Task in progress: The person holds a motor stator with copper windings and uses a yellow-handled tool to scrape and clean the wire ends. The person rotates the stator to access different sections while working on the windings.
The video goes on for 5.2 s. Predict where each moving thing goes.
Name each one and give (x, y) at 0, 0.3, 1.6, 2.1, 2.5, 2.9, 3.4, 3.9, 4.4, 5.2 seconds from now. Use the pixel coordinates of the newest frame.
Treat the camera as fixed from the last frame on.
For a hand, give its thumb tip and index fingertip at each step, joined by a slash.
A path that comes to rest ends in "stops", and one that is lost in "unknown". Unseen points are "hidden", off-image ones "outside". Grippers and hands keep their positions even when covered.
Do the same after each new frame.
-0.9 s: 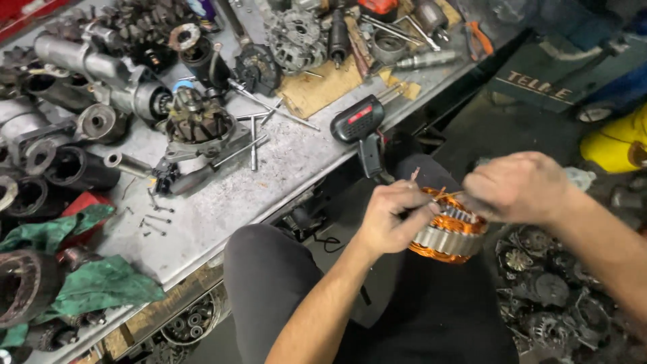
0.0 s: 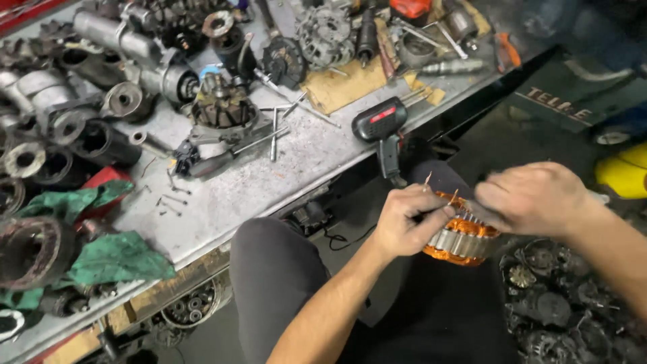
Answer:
motor stator with copper windings: (459, 231) (457, 227) (455, 221) (485, 240) (490, 243) (493, 241) (497, 236) (487, 227) (497, 227) (484, 232)
yellow-handled scraping knife: (481, 210) (483, 196) (529, 202) (599, 253) (603, 263) (578, 273) (596, 263) (555, 252) (549, 232) (511, 187)
left hand: (446, 210)/(446, 212) (446, 209)/(448, 208) (504, 222)/(490, 221) (541, 263)/(537, 250) (546, 263)/(538, 257) (552, 263)/(542, 263) (550, 264)/(542, 266) (538, 243)/(518, 244) (517, 233)/(508, 233) (488, 219)/(487, 217)
right hand: (482, 187)/(507, 185) (474, 184)/(502, 186) (546, 211)/(576, 215) (602, 282)/(617, 274) (610, 268)/(637, 271) (591, 279)/(626, 291) (613, 270)/(641, 276) (582, 251)/(596, 245) (558, 221)/(581, 224) (529, 190)/(550, 200)

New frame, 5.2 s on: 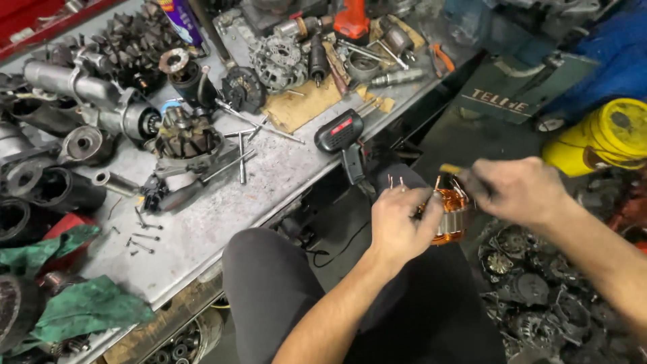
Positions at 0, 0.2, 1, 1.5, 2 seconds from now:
motor stator with copper windings: (435, 215) (433, 215) (416, 204) (402, 198) (398, 208)
yellow-handled scraping knife: (460, 174) (453, 184) (465, 146) (434, 189) (428, 178)
left hand: (437, 202)/(436, 201) (431, 200)/(429, 199) (401, 181)/(407, 162) (385, 171)/(380, 160) (383, 183)/(384, 177)
right hand: (475, 174)/(494, 181) (463, 180)/(479, 179) (462, 170)/(471, 149) (414, 226)/(427, 174) (433, 185)/(428, 174)

